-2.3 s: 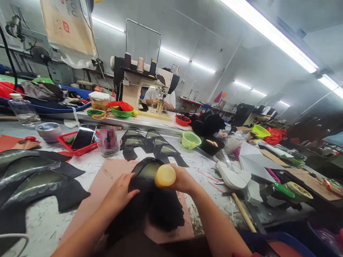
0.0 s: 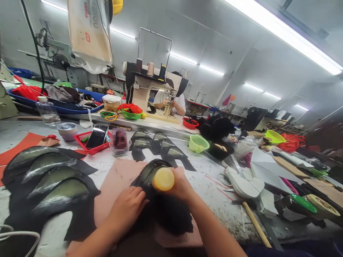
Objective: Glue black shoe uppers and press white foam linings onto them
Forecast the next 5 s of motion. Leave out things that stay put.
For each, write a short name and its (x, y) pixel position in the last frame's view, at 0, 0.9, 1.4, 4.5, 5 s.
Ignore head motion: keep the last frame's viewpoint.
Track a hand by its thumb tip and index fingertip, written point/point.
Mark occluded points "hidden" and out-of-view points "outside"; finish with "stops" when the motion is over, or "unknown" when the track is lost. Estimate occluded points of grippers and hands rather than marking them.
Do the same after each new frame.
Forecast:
yellow glue squeeze bottle: (163, 179) (182, 171) (183, 184) hidden hidden
black shoe upper: (155, 191) (155, 191) (162, 179) outside outside
left hand: (145, 198)/(142, 202) (146, 189)/(145, 179) (146, 188)/(143, 180) outside outside
right hand: (162, 180)/(167, 166) (177, 184)/(179, 167) (179, 189)/(184, 174) unknown

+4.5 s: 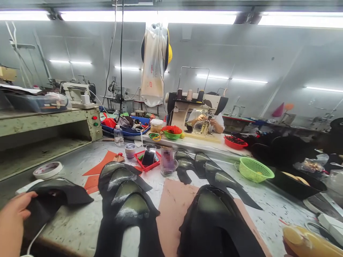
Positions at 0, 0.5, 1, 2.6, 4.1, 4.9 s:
yellow glue squeeze bottle: hidden hidden (299, 242) (220, 204) hidden (219, 177)
black shoe upper: (56, 191) (54, 160) hidden (112, 178) stops
black shoe upper: (215, 211) (215, 211) (215, 211) (215, 211) (77, 204) (109, 198)
left hand: (39, 180)/(45, 181) (49, 163)/(42, 166) unknown

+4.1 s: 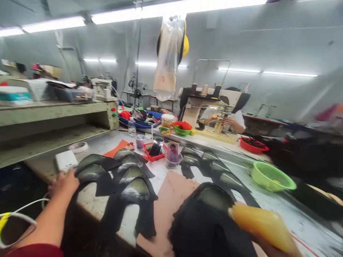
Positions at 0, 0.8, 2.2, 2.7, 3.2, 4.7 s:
yellow glue squeeze bottle: hidden (218, 174) (257, 200) (248, 199) (239, 198) (238, 188)
black shoe upper: (92, 175) (126, 170) stops
black shoe upper: (212, 207) (212, 207) (218, 202) (145, 180) hidden (111, 184)
left hand: (81, 167)/(81, 167) (188, 229)/(198, 221) (200, 200)/(197, 189) (131, 180)/(136, 172) unknown

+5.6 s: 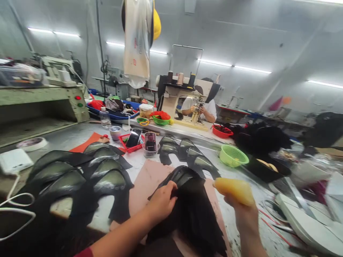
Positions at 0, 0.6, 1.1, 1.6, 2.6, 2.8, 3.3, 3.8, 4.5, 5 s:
yellow glue squeeze bottle: (234, 190) (237, 197) (197, 168) (190, 183) (211, 181) (216, 181) (225, 186) (192, 162) (198, 170) (207, 174)
black shoe upper: (183, 180) (134, 149) stops
black shoe upper: hidden (185, 187) (185, 187) (185, 187) (185, 187) (190, 182) (150, 151) stops
left hand: (173, 198)/(176, 190) (127, 150)/(124, 147) (170, 208)/(177, 203) (170, 204)/(175, 201) (175, 191)/(174, 178) (176, 192)/(176, 181) (138, 154)/(137, 147) (167, 207)/(172, 200) (173, 197)/(170, 200) (172, 190)/(170, 175)
right hand: (224, 189)/(231, 186) (229, 196)/(232, 194) (189, 173)/(195, 164) (188, 186)/(194, 173) (207, 189)/(209, 173) (210, 189)/(214, 175) (217, 189)/(226, 180) (185, 169)/(191, 159) (191, 177)/(198, 165) (201, 183)/(207, 170)

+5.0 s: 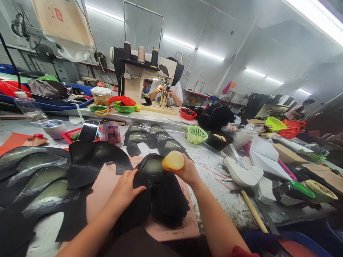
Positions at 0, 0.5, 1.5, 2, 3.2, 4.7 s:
yellow glue squeeze bottle: (173, 161) (189, 162) (141, 163) (155, 161) (200, 166) (141, 168)
black shoe upper: (153, 173) (154, 171) (99, 168) stops
black shoe upper: hidden hidden (146, 181) (146, 181) (153, 173) (143, 146)
left hand: (142, 185)/(138, 170) (140, 181)/(140, 177) (137, 201)/(140, 192) (138, 199)/(141, 191) (137, 182)/(137, 169) (141, 207)/(150, 197)
right hand: (168, 171)/(174, 157) (180, 165)/(190, 157) (139, 173)/(141, 159) (152, 168)/(156, 155) (194, 168)/(199, 163) (141, 175)/(143, 161)

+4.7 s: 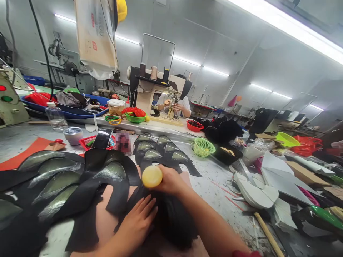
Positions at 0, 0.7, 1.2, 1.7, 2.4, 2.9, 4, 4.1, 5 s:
yellow glue squeeze bottle: (152, 177) (171, 165) (174, 174) (182, 175) (197, 162) (264, 208) (153, 179) (156, 174) (177, 176)
black shoe upper: (161, 196) (161, 196) (161, 196) (161, 196) (169, 184) (211, 158) (204, 162) stops
left hand: (149, 219)/(158, 209) (148, 221)/(158, 208) (150, 199)/(149, 194) (149, 197)/(148, 183) (149, 199)/(149, 193) (197, 160)/(200, 152) (147, 208)/(153, 202) (148, 208)/(154, 202) (153, 199)/(150, 197)
right hand: (152, 185)/(154, 171) (164, 176)/(169, 165) (171, 182)/(174, 169) (177, 184)/(180, 170) (189, 164)/(200, 158) (259, 207)/(262, 206) (153, 186)/(156, 171) (154, 183)/(158, 169) (177, 183)/(176, 171)

